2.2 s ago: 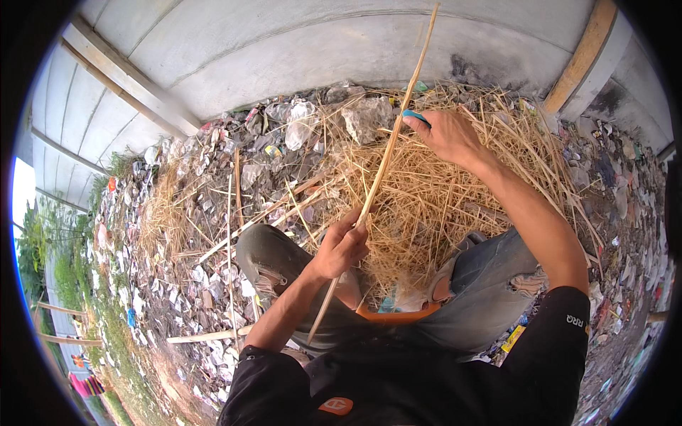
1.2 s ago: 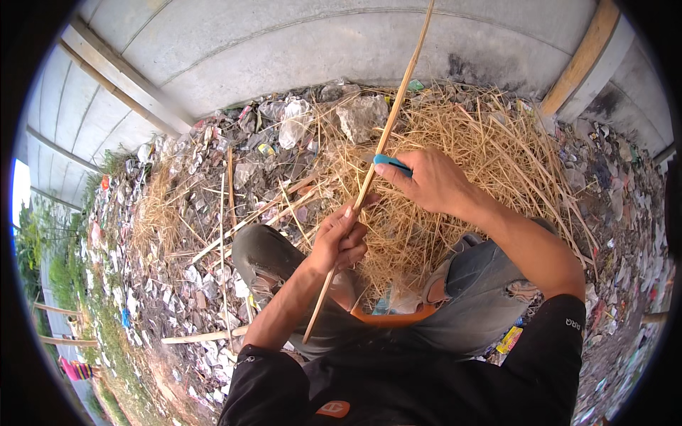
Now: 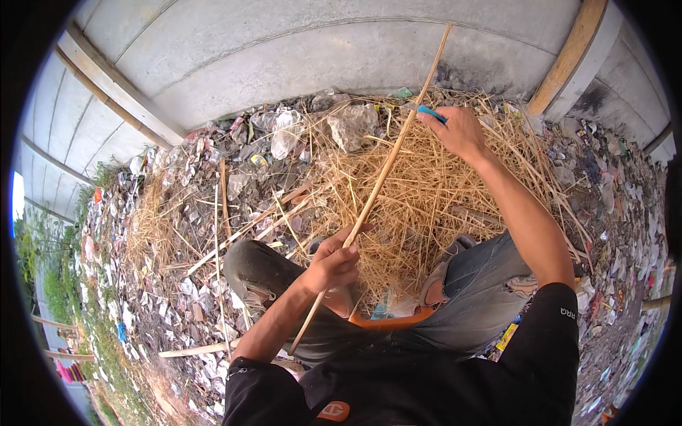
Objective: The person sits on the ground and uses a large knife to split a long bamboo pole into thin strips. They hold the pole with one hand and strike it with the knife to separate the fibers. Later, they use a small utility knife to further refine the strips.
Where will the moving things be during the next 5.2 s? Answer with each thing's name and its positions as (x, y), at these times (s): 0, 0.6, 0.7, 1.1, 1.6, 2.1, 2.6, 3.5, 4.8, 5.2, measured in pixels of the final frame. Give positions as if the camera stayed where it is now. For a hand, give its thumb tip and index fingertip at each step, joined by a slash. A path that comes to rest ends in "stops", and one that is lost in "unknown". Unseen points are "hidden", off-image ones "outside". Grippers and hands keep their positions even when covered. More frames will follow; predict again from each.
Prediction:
long thin bamboo strip: (373, 197) (374, 194) (376, 196) (382, 197) (402, 200) (380, 192) (383, 189) (375, 196) (376, 189) (381, 194)
blue utility knife: (430, 114) (438, 118) (440, 113) (442, 110) (474, 98) (436, 117) (416, 129) (425, 104) (504, 90) (417, 138)
left hand: (357, 246)/(370, 227) (354, 243)/(370, 226) (356, 244)/(371, 227) (359, 247)/(375, 230) (371, 256)/(384, 237) (368, 242)/(374, 222) (368, 232)/(381, 225) (362, 242)/(371, 234) (356, 251)/(363, 246) (357, 238)/(372, 244)
right hand: (419, 117)/(440, 133) (426, 130)/(437, 121) (425, 127)/(433, 112) (428, 117)/(430, 105) (451, 88)/(453, 101) (416, 123)/(434, 139) (391, 138)/(402, 152) (419, 108)/(436, 132) (489, 78)/(494, 103) (394, 138)/(406, 152)

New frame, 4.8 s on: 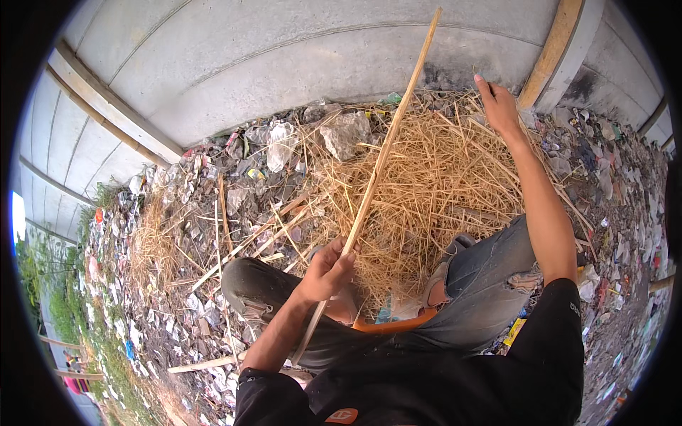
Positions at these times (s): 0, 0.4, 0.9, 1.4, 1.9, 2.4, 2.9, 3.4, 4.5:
long thin bamboo strip: (369, 195) (373, 199) (353, 203) (359, 214) (363, 211) (362, 213) (373, 209) (378, 206) (383, 216)
blue utility knife: (489, 87) (404, 142) (375, 200) (392, 155) (408, 133) (400, 138) (422, 128) (434, 109) (436, 128)
left hand: (353, 257)/(360, 252) (352, 244)/(368, 249) (354, 230)/(361, 214) (355, 245)/(361, 228) (358, 246)/(362, 228) (354, 252)/(359, 233) (362, 253)/(369, 234) (362, 256)/(371, 235) (368, 258)/(380, 242)
right hand: (473, 77)/(481, 101) (381, 144)/(394, 157) (365, 204)/(396, 215) (378, 169)/(395, 181) (396, 133)/(422, 153) (394, 143)/(421, 153) (406, 137)/(415, 128) (414, 116)/(418, 122) (414, 121)/(420, 129)

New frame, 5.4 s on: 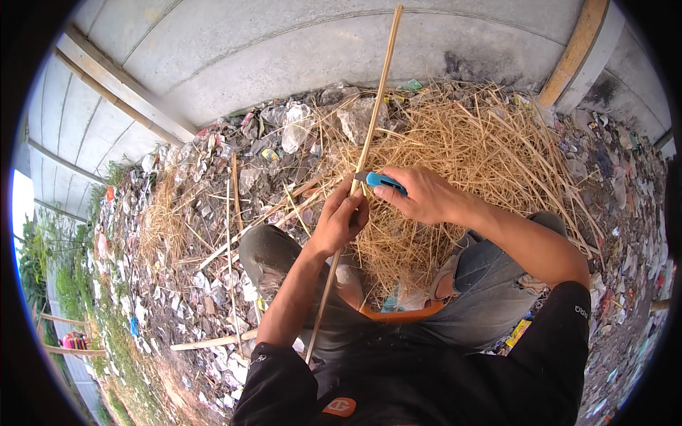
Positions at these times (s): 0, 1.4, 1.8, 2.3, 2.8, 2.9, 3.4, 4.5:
long thin bamboo strip: (356, 184) (370, 173) (367, 176) (372, 178) (367, 186) (368, 186) (371, 190) (373, 192)
blue utility knife: (384, 182) (384, 179) (384, 177) (382, 185) (382, 193) (382, 193) (396, 207) (383, 203)
left hand: (359, 191)/(372, 178) (367, 190)/(375, 183) (366, 185)/(378, 178) (373, 191)/(380, 192) (379, 195)/(380, 195) (380, 198)/(379, 198) (383, 200)/(377, 212) (388, 210)/(374, 223)
right hand: (380, 191)/(394, 190) (382, 187)/(398, 186) (383, 186)/(400, 186) (388, 195)/(398, 194) (388, 203)/(397, 202) (385, 205)/(392, 205) (384, 220)/(384, 217) (397, 216)/(402, 207)

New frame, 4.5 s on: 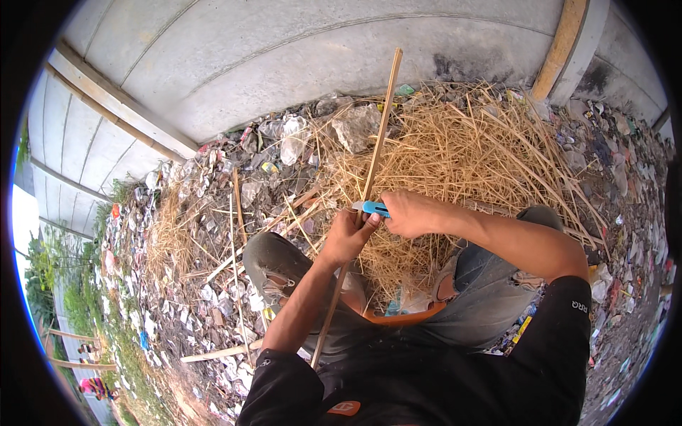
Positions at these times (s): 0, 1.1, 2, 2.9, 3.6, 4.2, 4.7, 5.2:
long thin bamboo strip: (364, 199) (360, 198) (357, 204) (363, 202) (376, 217) (367, 218) (347, 210) (356, 211)
blue utility knife: (375, 209) (369, 206) (373, 199) (374, 194) (432, 113) (488, 90) (388, 191) (374, 209)
left hand: (380, 216)/(368, 229) (381, 213)/(365, 224) (377, 206)/(357, 226) (376, 199)/(360, 219) (383, 226)/(367, 242) (360, 230)/(359, 255) (346, 213)/(348, 236) (357, 217)/(355, 223)
right hand: (390, 220)/(395, 212) (383, 220)/(394, 218) (378, 211)/(385, 209) (373, 207)/(381, 211) (438, 131)/(442, 138) (487, 101)/(493, 110) (405, 196)/(414, 202) (394, 213)/(403, 215)

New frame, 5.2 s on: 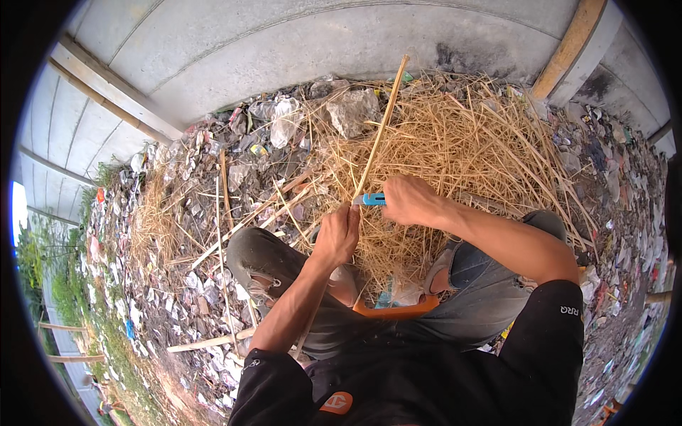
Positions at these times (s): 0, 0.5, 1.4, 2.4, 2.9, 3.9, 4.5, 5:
long thin bamboo strip: (354, 200) (368, 203) (379, 204) (384, 215) (384, 220) (354, 203) (362, 213) (381, 221)
blue utility knife: (373, 199) (417, 114) (448, 91) (454, 97) (462, 74) (371, 193) (397, 149) (456, 110)
left hand: (355, 207)/(352, 213) (373, 210)/(367, 217) (371, 215)/(367, 238) (381, 232)/(373, 251) (386, 236)/(372, 249) (360, 211)/(350, 223) (365, 223)/(357, 228) (383, 234)/(373, 236)
right hand: (393, 204)/(402, 206) (428, 124)/(434, 131) (443, 107)/(440, 113) (454, 102)/(449, 90) (459, 82)/(462, 91) (390, 203)/(398, 205) (413, 163)/(417, 165) (462, 123)/(463, 128)

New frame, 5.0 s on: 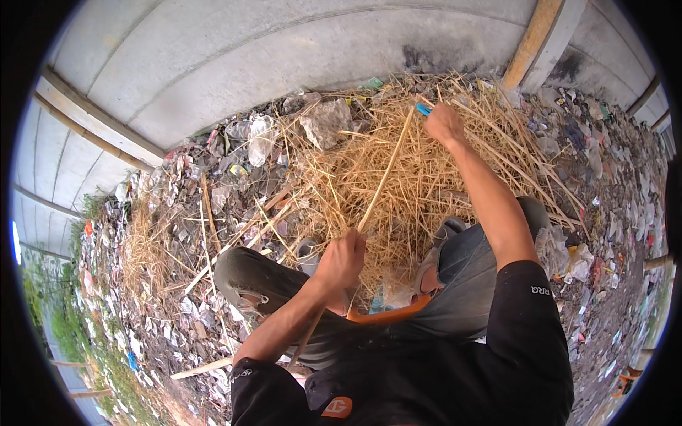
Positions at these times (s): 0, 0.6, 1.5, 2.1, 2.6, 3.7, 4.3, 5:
long thin bamboo strip: (360, 228) (346, 216) (358, 223) (334, 213) (332, 213) (362, 226) (350, 223) (358, 229)
blue utility knife: (424, 110) (417, 96) (423, 81) (412, 99) (350, 198) (418, 110) (413, 99) (407, 105)
left hand: (364, 240)/(355, 243) (346, 228)/(345, 249) (358, 237)/(348, 248) (337, 222)/(330, 236) (337, 221)/(329, 228) (366, 240)/(357, 244) (352, 235)/(344, 241) (357, 251)/(353, 248)
right hand: (432, 122)/(433, 127) (418, 109)/(423, 108) (414, 89)/(421, 92) (401, 108)/(416, 120) (372, 201)/(377, 204) (417, 127)/(419, 134) (403, 108)/(409, 93) (414, 113)/(414, 110)

